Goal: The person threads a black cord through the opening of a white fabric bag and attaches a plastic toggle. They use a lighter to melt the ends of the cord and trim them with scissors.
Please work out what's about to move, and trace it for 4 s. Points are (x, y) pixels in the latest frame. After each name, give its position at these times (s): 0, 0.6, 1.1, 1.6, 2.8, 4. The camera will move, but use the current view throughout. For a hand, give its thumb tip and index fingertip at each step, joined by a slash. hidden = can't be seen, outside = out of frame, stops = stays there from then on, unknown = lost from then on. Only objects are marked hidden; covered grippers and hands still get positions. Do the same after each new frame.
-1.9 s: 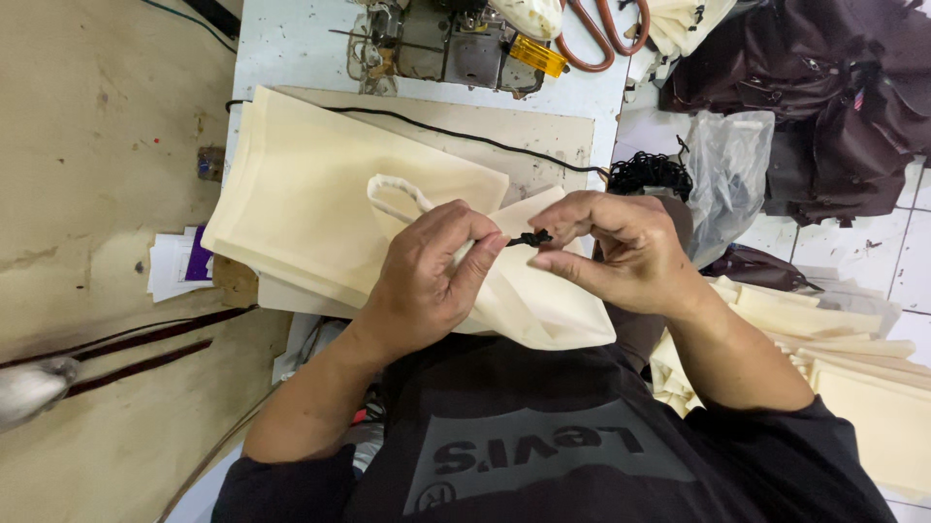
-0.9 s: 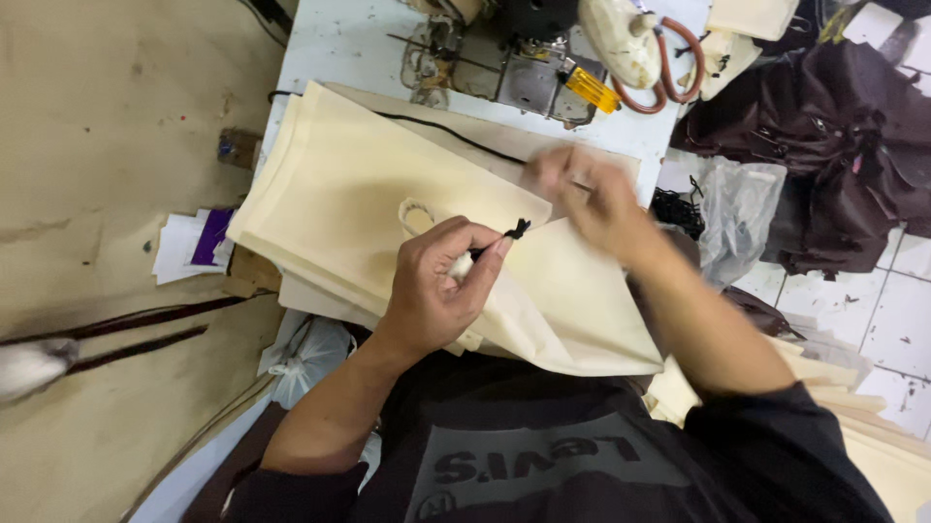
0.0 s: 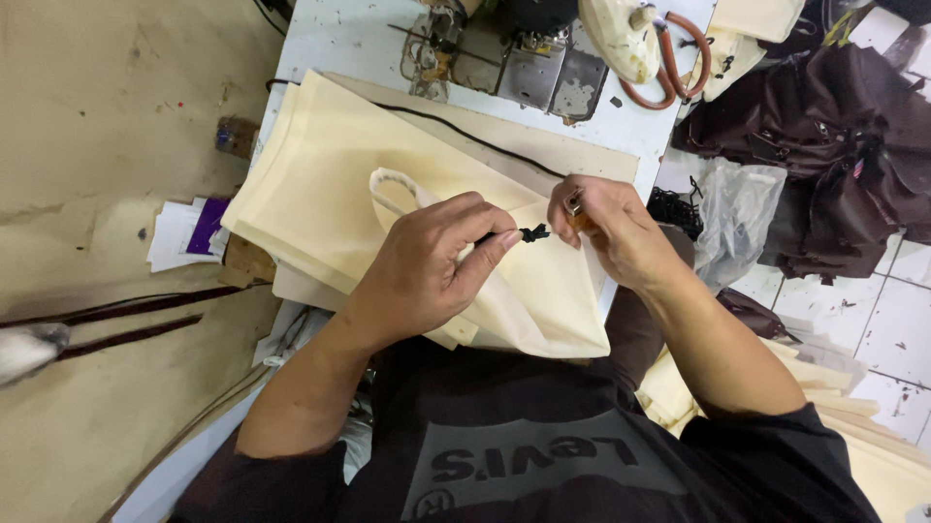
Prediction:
cream fabric drawstring bag: (527, 283) (536, 293) (538, 295) (536, 281) (517, 225) (549, 255)
knotted black drawstring: (531, 234) (534, 242) (538, 242) (538, 232) (537, 233) (568, 226)
yellow lighter: (579, 214) (562, 226) (576, 222) (608, 200) (564, 230) (574, 125)
left hand: (510, 234)/(510, 245) (520, 241)/(517, 253) (522, 244)/(518, 254) (525, 242)/(524, 241) (524, 244)/(521, 241) (528, 277)/(507, 208)
right hand: (592, 191)/(555, 221) (561, 202)/(552, 241) (584, 207)/(564, 241) (586, 214)/(559, 219) (570, 208)/(553, 250) (578, 247)/(585, 233)

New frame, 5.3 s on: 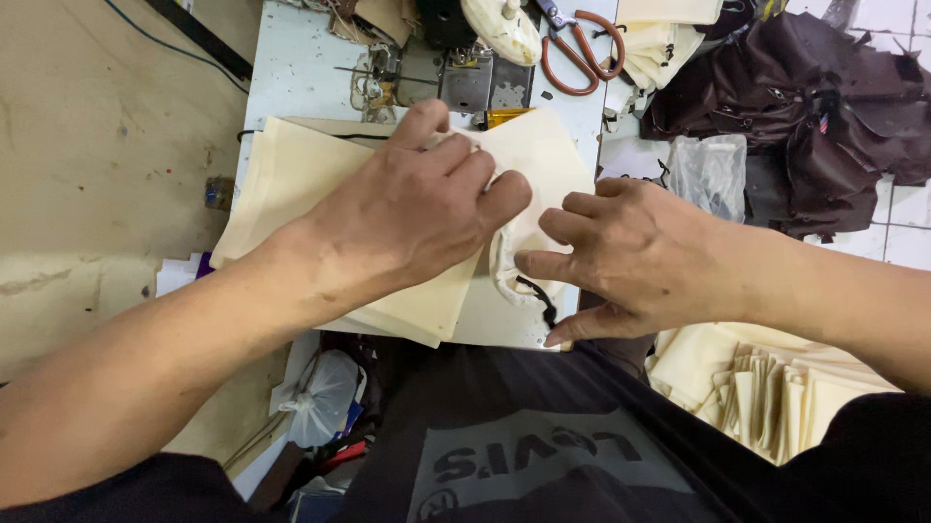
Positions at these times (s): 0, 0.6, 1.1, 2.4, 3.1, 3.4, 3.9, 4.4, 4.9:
cream fabric drawstring bag: (535, 182) (496, 146) (456, 167) (469, 172) (441, 183) (444, 179) (315, 151) (355, 161) (362, 171)
knotted black drawstring: (541, 298) hidden hidden (630, 221) (528, 286) (516, 268) (465, 235) (496, 197) (483, 219)
left hand: (484, 177)/(492, 188) (424, 174)/(438, 178) (325, 164)/(375, 149) (365, 160)/(386, 158) (371, 107)/(365, 122) (343, 128)/(324, 153) (262, 198)/(230, 224) (251, 252)/(241, 234) (296, 248)/(294, 234)
right hand: (548, 348)/(543, 261) (561, 289)/(598, 252) (611, 230)/(602, 205) (646, 249)/(630, 215) (555, 255)/(563, 233) (520, 285)/(530, 255) (459, 243)/(471, 228) (494, 203)/(502, 206) (479, 225)/(480, 219)

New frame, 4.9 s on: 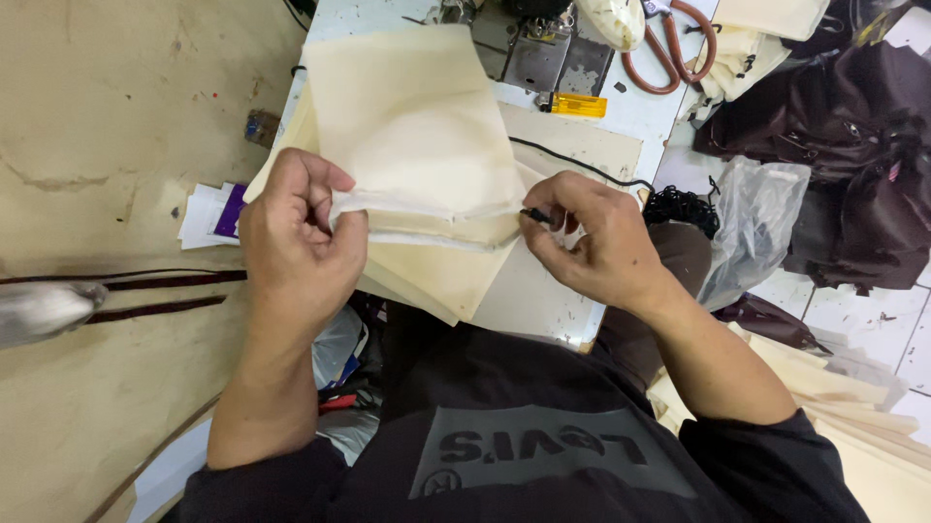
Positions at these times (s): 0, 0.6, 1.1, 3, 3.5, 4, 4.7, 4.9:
cream fabric drawstring bag: (415, 138) (435, 126) (419, 133) hidden hidden outside stops
knotted black drawstring: (537, 215) (554, 191) (556, 200) hidden hidden hidden hidden hidden
left hand: (343, 209)/(345, 195) (350, 237)/(357, 194) (352, 228)/(358, 192) (546, 149)/(570, 90) (553, 187)/(560, 132) (548, 195)/(553, 130) (565, 188)/(575, 145) (587, 186)/(584, 176)
right hand: (531, 221)/(535, 215) (567, 186)/(572, 182) (544, 235)/(553, 182) unknown

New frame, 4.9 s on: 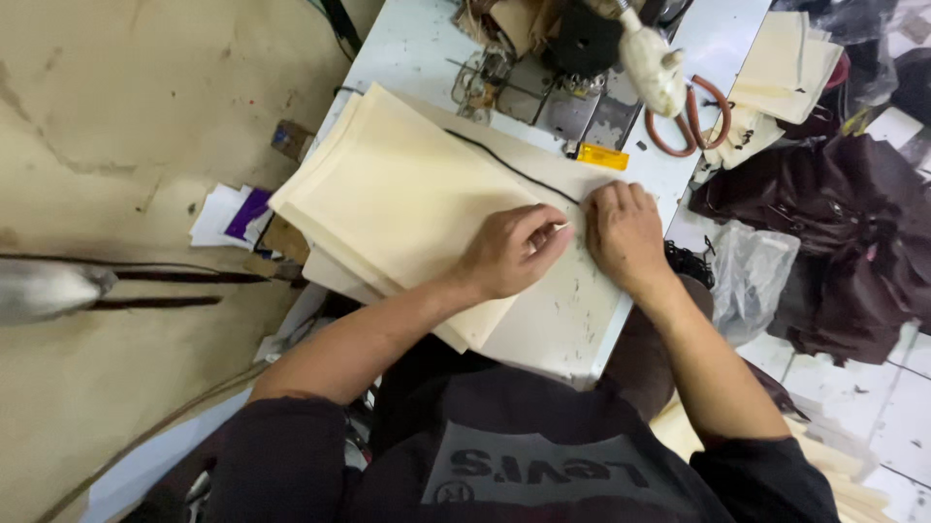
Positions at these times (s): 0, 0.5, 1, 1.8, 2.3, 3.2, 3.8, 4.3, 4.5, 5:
yellow lighter: (599, 155) (599, 155) (599, 155) (599, 155) (696, 142) (683, 212) (587, 250) (576, 253) (571, 268) (681, 244)
long black cord: (502, 163) (475, 180) (500, 225) (483, 267) (497, 247) (533, 261) (529, 241) (508, 276) (499, 308) (499, 298)
stack of cream fabric bags: (400, 211) (400, 211) (400, 211) (400, 211) (400, 211) (400, 211) (391, 215) (376, 241) (356, 250) (352, 233)
left hand: (570, 234)/(567, 224) (541, 203)/(550, 227) (369, 114)/(398, 121) (430, 213)/(454, 206) (441, 211)/(449, 218) (476, 226)/(481, 228) (487, 199)/(482, 199) (473, 247)/(465, 244) (450, 283)/(444, 284) (394, 250)/(398, 248)
right hand: (590, 209)/(597, 206) (579, 209)/(582, 202) (667, 294)/(661, 285) (572, 161)/(569, 136) (720, 128)/(686, 125) (669, 206)/(662, 203) (564, 256)/(575, 241) (563, 259)/(571, 245) (574, 271)/(568, 260) (656, 240)/(662, 239)

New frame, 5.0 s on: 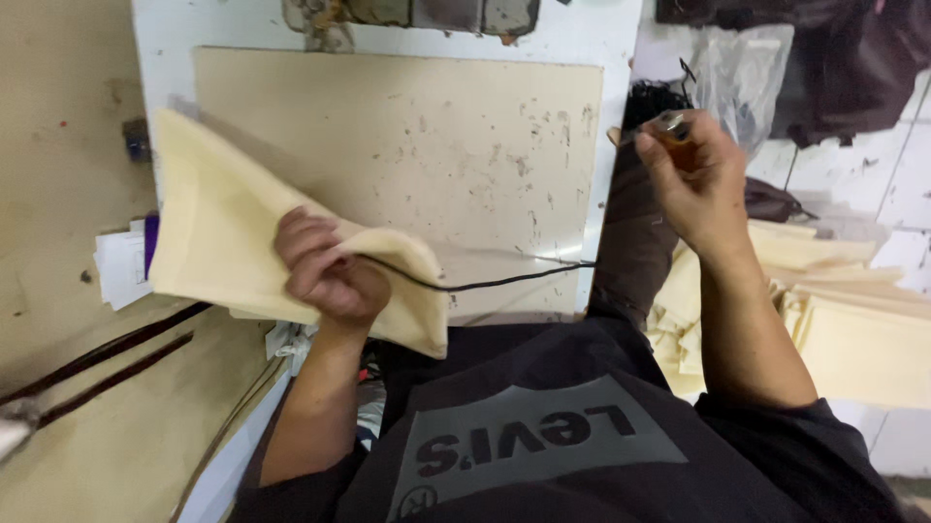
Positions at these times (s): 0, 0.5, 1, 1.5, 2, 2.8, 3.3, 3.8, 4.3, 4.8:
yellow lighter: (675, 138) (519, 90) (515, 84) (500, 213) (503, 247) (507, 254) (530, 222) (499, 238) (527, 227) (497, 24)
long black cord: (473, 286) (470, 268) (476, 257) (487, 294) (495, 313) (499, 316) (492, 300) (496, 307) (505, 297) (477, 290)
stack of cream fabric bags: (276, 240) (302, 242) (308, 230) (311, 207) stops
left hand: (331, 256)/(334, 256) (407, 223)/(407, 228) (421, 208)/(415, 204) (430, 234)/(438, 227) (445, 258)/(460, 265) (451, 243)/(463, 264) (441, 249)/(450, 257) (455, 257)/(460, 270) (464, 250)/(472, 260) (414, 232)/(417, 239)
right hand: (645, 140)/(652, 137) (539, 98)/(523, 72) (533, 95)/(516, 74) (516, 182)/(486, 187) (498, 202)/(494, 245) (483, 250)/(464, 224) (534, 163)/(504, 203) (500, 196)/(501, 240) (476, 225)/(484, 226) (489, 22)/outside

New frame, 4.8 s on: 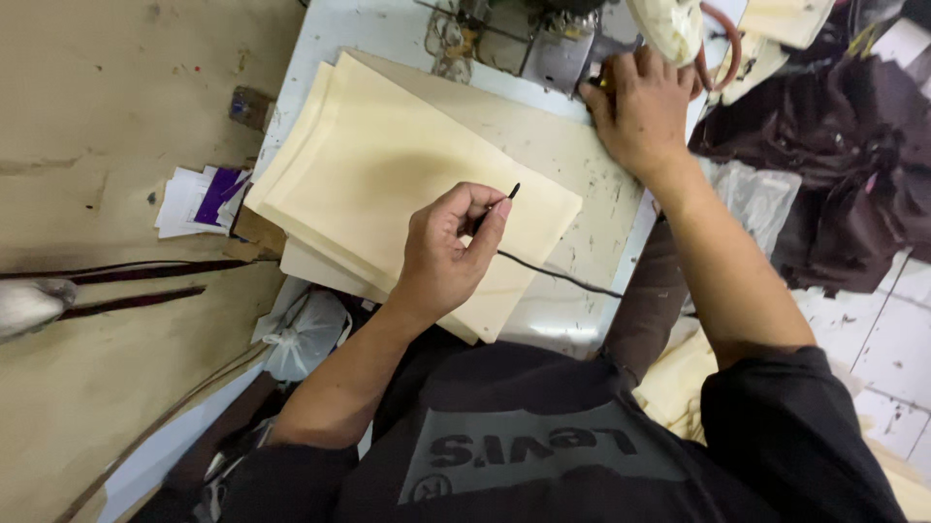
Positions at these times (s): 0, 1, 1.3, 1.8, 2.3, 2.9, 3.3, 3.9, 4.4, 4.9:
yellow lighter: (601, 83) (627, 88) stops
long black cord: (541, 270) (523, 277) (523, 272) (510, 265) (560, 254) (570, 265) (576, 270) (588, 268) (593, 277) (583, 224)
small metal safety pin: hidden hidden hidden (512, 75) (553, 174) (576, 198) (584, 196) (587, 205) (591, 196) (573, 217)
left hand: (505, 208)/(503, 216) (471, 217)/(474, 216) (457, 202)/(461, 202) (444, 190)/(448, 188) (525, 192)/(519, 183) (551, 199)/(554, 187) (558, 209)/(569, 190) (559, 213)/(581, 199) (583, 236)/(590, 215) (567, 199)/(569, 205)
right hand: (584, 87)/(614, 73) (539, 55)/(530, 51) (542, 61)/(536, 65) (527, 69)/(509, 65) (554, 187)/(553, 153) (577, 200)/(578, 191) (577, 222)/(584, 201) (584, 229)/(590, 214) (592, 203)/(594, 197) (573, 224)/(574, 209)

